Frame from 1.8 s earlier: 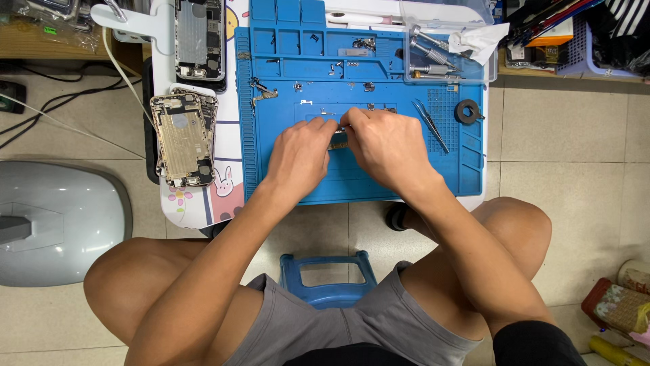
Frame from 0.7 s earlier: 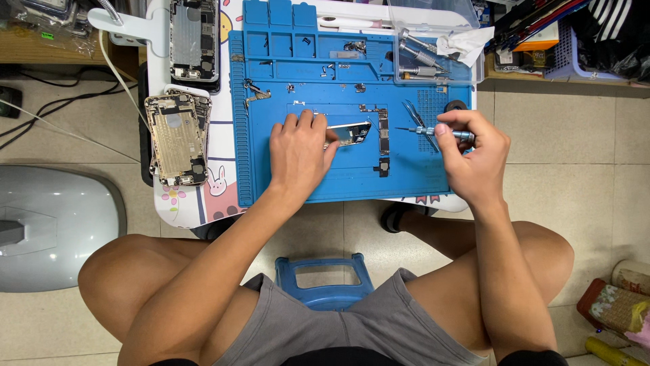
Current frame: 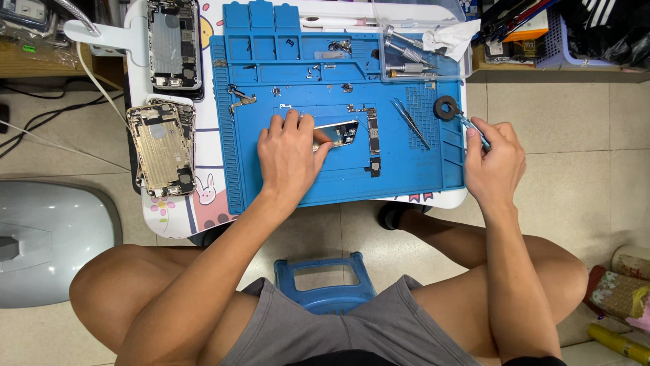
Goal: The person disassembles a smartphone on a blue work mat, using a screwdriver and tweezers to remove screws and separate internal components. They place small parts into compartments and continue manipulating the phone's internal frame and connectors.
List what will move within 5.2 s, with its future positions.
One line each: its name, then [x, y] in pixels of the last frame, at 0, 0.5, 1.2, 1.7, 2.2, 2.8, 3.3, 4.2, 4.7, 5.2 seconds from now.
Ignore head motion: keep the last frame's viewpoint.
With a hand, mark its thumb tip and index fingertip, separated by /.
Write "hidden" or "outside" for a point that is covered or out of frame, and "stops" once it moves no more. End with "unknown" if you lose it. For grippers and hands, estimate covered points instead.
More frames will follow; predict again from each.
opened smartphone with white-edged screen: [330, 135] [330, 137] [329, 139] [328, 139] [328, 140] [325, 139] [325, 137] [327, 140] [315, 140] [325, 135]
light blue precision screwdriver: [474, 130] [459, 144] [451, 138] hidden hidden hidden hidden hidden [441, 147] [441, 147]
metal tweezers: [411, 124] [411, 124] [411, 124] [411, 124] [404, 114] [370, 77] [358, 68] [355, 70] [350, 100] [358, 118]
left hand: [328, 145]/[308, 134] [328, 141]/[308, 140] [324, 146]/[306, 140] [321, 146]/[306, 141] [305, 145]/[302, 146] [297, 146]/[302, 140] [296, 144]/[302, 137] [305, 151]/[305, 136] [328, 136]/[311, 115] [328, 131]/[322, 122]
right hand: [475, 131]/[475, 119] [453, 149]/[460, 132] [449, 147]/[457, 132] [423, 126]/[429, 119] [408, 122]/[413, 120] [373, 81]/[369, 71] [357, 69]/[355, 65] [354, 72]/[352, 67] [359, 99]/[356, 95] [366, 117]/[364, 114]

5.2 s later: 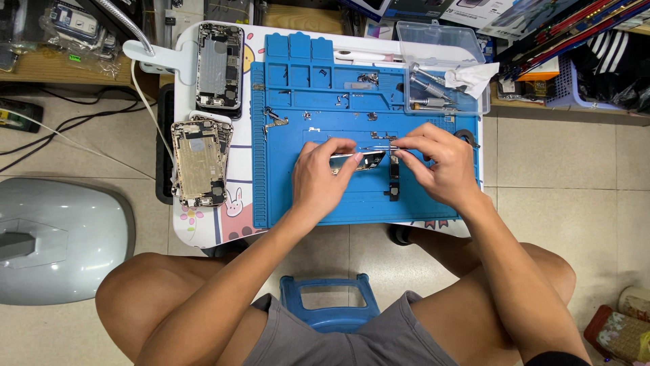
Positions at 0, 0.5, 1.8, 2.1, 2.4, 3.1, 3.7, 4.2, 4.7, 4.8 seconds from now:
metal tweezers: [388, 147] [384, 154] [381, 155] [383, 156] [385, 159] [380, 171] [374, 171] [377, 170] [406, 169] [422, 168]
left hand: [359, 157]/[354, 149] [356, 156]/[357, 155] [357, 157]/[355, 158] [359, 157]/[358, 158] [360, 161]/[361, 155] [334, 166]/[352, 144] [329, 176]/[339, 173] [341, 174]/[342, 178] stops
right hand: [397, 147]/[395, 145] [393, 151]/[390, 149] [394, 155]/[389, 155] [396, 155]/[390, 156] [398, 156]/[391, 157] [383, 170]/[378, 173] [378, 174]/[375, 175] [380, 175]/[376, 175] [405, 171]/[409, 169] [418, 169]/[425, 169]

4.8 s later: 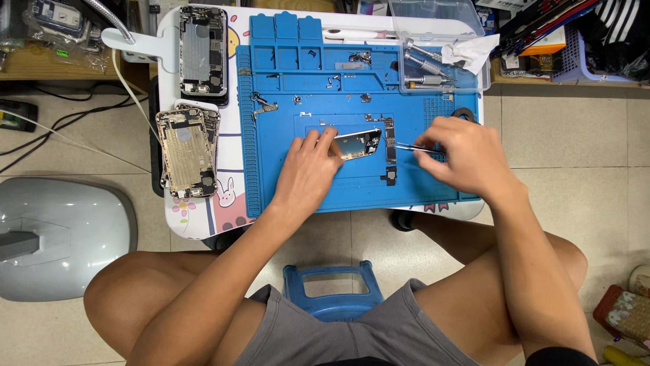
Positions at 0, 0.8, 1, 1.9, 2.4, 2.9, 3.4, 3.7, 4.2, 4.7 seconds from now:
left hand: [336, 163]/[334, 165] [336, 169]/[333, 168] [337, 168]/[333, 166] [339, 167]/[331, 171] [336, 170]/[332, 167] [331, 170]/[335, 166] [327, 172]/[335, 167] [326, 175]/[336, 166] [323, 177]/[330, 170] [321, 178]/[319, 174]
right hand: [414, 150]/[422, 149] [396, 147]/[401, 125] [374, 167]/[369, 141] [349, 159]/[358, 152] [348, 159]/[355, 151] [346, 158]/[353, 152] [351, 156]/[355, 153] stops

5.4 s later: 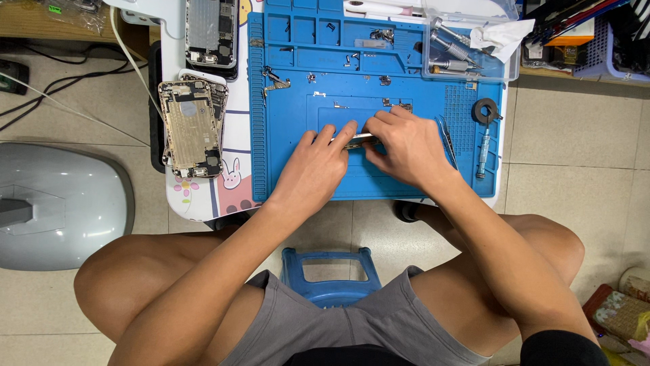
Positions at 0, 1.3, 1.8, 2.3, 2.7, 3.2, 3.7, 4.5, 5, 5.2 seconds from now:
opened smartphone with white-edged screen: [360, 140] [367, 139] [374, 135] [376, 137] stops
silver precision screwdriver: [454, 65] [454, 65] [454, 65] [454, 65] [454, 65] [454, 55] [473, 45] [470, 45] [471, 41] [472, 38]
left hand: [335, 160]/[332, 159] [356, 128]/[362, 129] [377, 89]/[384, 74] [376, 97]/[380, 91] [377, 99]/[381, 95] [377, 98]/[383, 96] [379, 100]/[384, 98] stops
right hand: [366, 144]/[375, 140] [385, 138]/[381, 137] [387, 136]/[384, 137] [444, 56]/[448, 55] [466, 63]/[463, 63] [461, 63]/[457, 54] [472, 57]/[476, 41] [471, 58]/[471, 42] stops

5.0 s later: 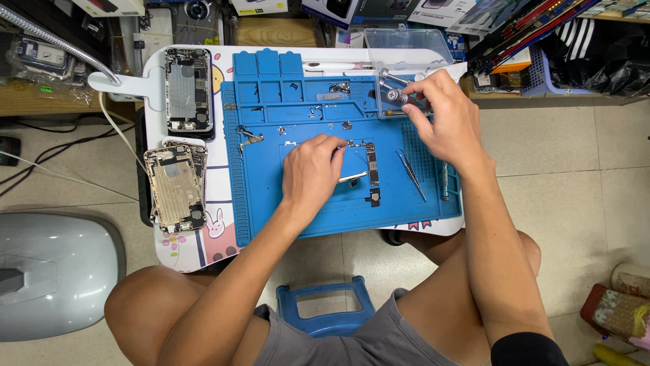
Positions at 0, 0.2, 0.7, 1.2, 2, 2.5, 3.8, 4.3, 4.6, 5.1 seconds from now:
opened smartphone with white-edged screen: [344, 179] [344, 179] [344, 179] [344, 180] [344, 179] [345, 181] [344, 182] [337, 183] [331, 186] [337, 189]
light blue precision screwdriver: [445, 180] [445, 180] [445, 180] [445, 180] [456, 180] [412, 148] [391, 176] [386, 179] stops
left hand: [339, 149]/[343, 147] [338, 150]/[342, 146] [338, 150]/[343, 146] [339, 150]/[343, 146] [338, 148]/[343, 145] [340, 152]/[344, 148] [341, 154]/[346, 150] [341, 149]/[344, 139] [347, 121]/[354, 114] [341, 107]/[342, 109]
right hand: [408, 106]/[407, 93] [406, 106]/[406, 93] [414, 110]/[414, 100] [421, 104]/[419, 102] [455, 172]/[462, 181] [417, 142]/[401, 131] [370, 166]/[361, 156] [374, 177]/[363, 177] [377, 175]/[368, 180] [384, 177]/[380, 189]

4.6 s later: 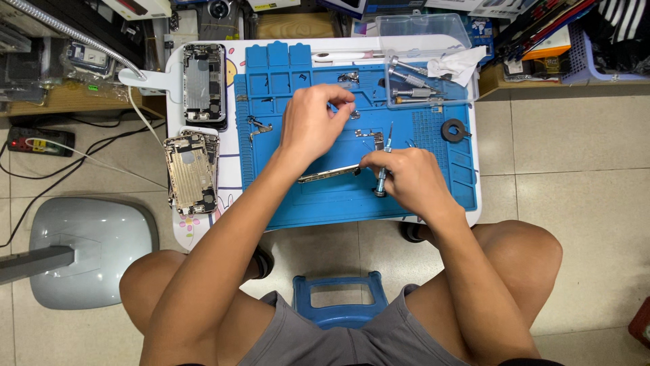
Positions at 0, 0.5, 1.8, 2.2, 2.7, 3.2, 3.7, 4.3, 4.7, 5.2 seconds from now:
light blue precision screwdriver: [385, 167] [385, 169] [383, 167] [383, 167] [382, 164] [377, 170] [386, 161] [386, 143] stops
left hand: [346, 108]/[353, 101] [348, 97]/[348, 99] [353, 99]/[351, 99] [350, 94]/[354, 93] [349, 95]/[350, 98] [332, 151]/[334, 152] stops
right hand: [377, 163]/[367, 167] [384, 164]/[378, 176] [395, 173]/[361, 163] [394, 176]/[361, 165] [391, 172]/[359, 163] [372, 167]/[357, 165] [368, 145]/[360, 137] [382, 127]/[364, 140] [374, 130]/[362, 143] [373, 128]/[361, 141]

